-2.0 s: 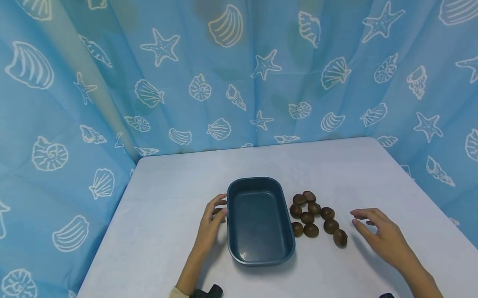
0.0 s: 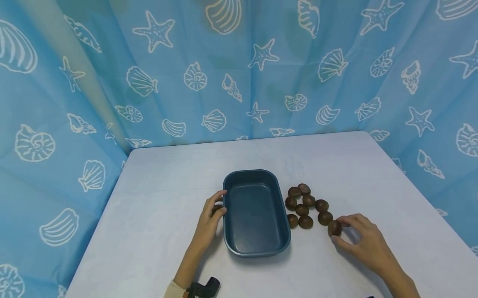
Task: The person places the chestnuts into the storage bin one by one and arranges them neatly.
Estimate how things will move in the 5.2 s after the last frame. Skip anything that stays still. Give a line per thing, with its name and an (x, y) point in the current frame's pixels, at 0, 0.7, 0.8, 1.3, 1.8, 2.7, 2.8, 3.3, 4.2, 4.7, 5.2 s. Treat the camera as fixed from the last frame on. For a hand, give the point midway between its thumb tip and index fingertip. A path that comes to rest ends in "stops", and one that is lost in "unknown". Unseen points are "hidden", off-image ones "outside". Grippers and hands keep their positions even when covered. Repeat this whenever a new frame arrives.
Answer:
brown chestnut: (335, 228) (325, 215) (322, 213) (307, 203) (294, 195) (271, 185) (270, 185) (259, 182) (244, 178) (240, 181) (238, 187)
right hand: (335, 227) (326, 216) (323, 213) (309, 203) (298, 196) (273, 186) (272, 186) (263, 183) (247, 180) (243, 181) (241, 188)

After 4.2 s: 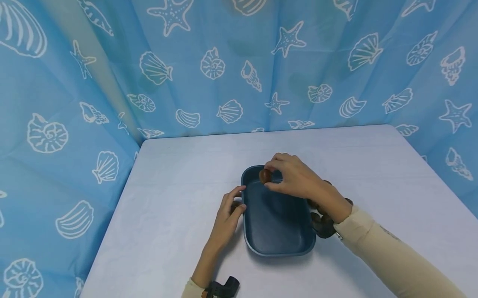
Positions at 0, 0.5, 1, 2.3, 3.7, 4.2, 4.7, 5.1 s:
brown chestnut: (265, 176) (260, 179) (257, 184) stops
brown chestnut: (352, 219) (352, 219) (352, 219) (352, 219) (352, 219) (352, 217) (354, 218) (348, 209)
right hand: (268, 177) (263, 179) (260, 185) (270, 179) (350, 209) (352, 216) (351, 218) (347, 210)

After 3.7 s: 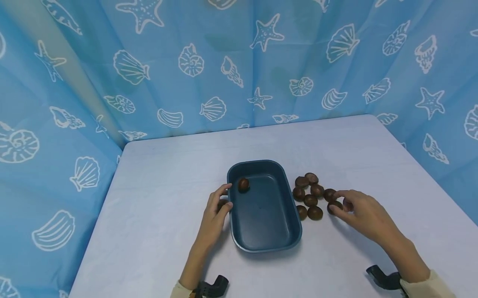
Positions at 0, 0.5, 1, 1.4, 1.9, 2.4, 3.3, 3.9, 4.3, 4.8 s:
brown chestnut: (335, 207) (335, 208) (336, 209) (330, 200) (315, 191) (295, 184) (269, 179) (263, 177) (260, 172) (256, 174)
right hand: (333, 199) (336, 206) (335, 208) (331, 201) (316, 191) (296, 186) (270, 179) (265, 177) (262, 173) (258, 175)

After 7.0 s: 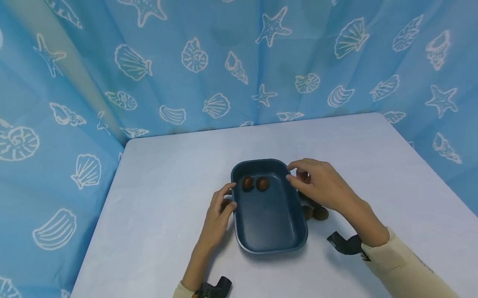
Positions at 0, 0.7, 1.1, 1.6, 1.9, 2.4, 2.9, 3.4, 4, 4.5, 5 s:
brown chestnut: (320, 214) (320, 214) (320, 214) (320, 214) (320, 214) (319, 213) (328, 213) (327, 204) (306, 193) (287, 189) (273, 188)
right hand: (289, 174) (328, 198) (329, 203) (326, 208) (323, 210) (321, 213) (325, 213) (328, 207) (306, 195) (288, 189) (274, 187)

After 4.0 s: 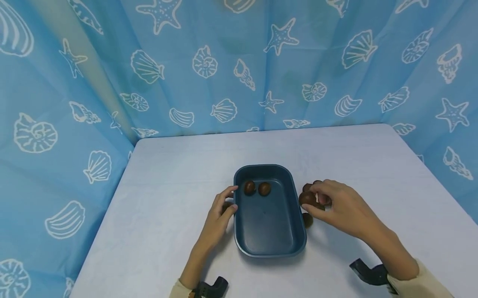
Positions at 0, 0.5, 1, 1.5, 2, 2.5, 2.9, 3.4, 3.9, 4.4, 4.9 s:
brown chestnut: (308, 199) (289, 194) (275, 193) (263, 190) (259, 188) (253, 187) (251, 189) (250, 197) stops
right hand: (308, 201) (289, 194) (276, 192) (264, 191) (260, 188) (255, 187) (252, 190) (252, 199) (251, 197) (265, 188) (292, 191)

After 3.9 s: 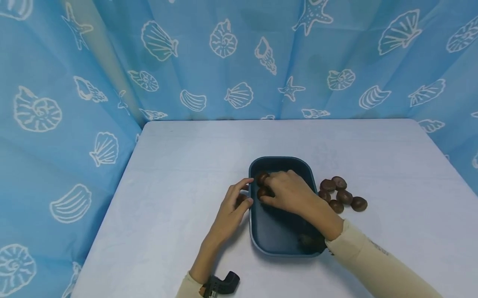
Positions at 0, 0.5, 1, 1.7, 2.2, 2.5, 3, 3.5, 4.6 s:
brown chestnut: (358, 204) (358, 204) (358, 204) (358, 204) (358, 204) (361, 203) (362, 205) (359, 203) (326, 196)
right hand: (266, 192) (284, 185) (314, 189) (347, 202) (361, 204) (363, 203) (361, 205) (358, 203) (326, 197)

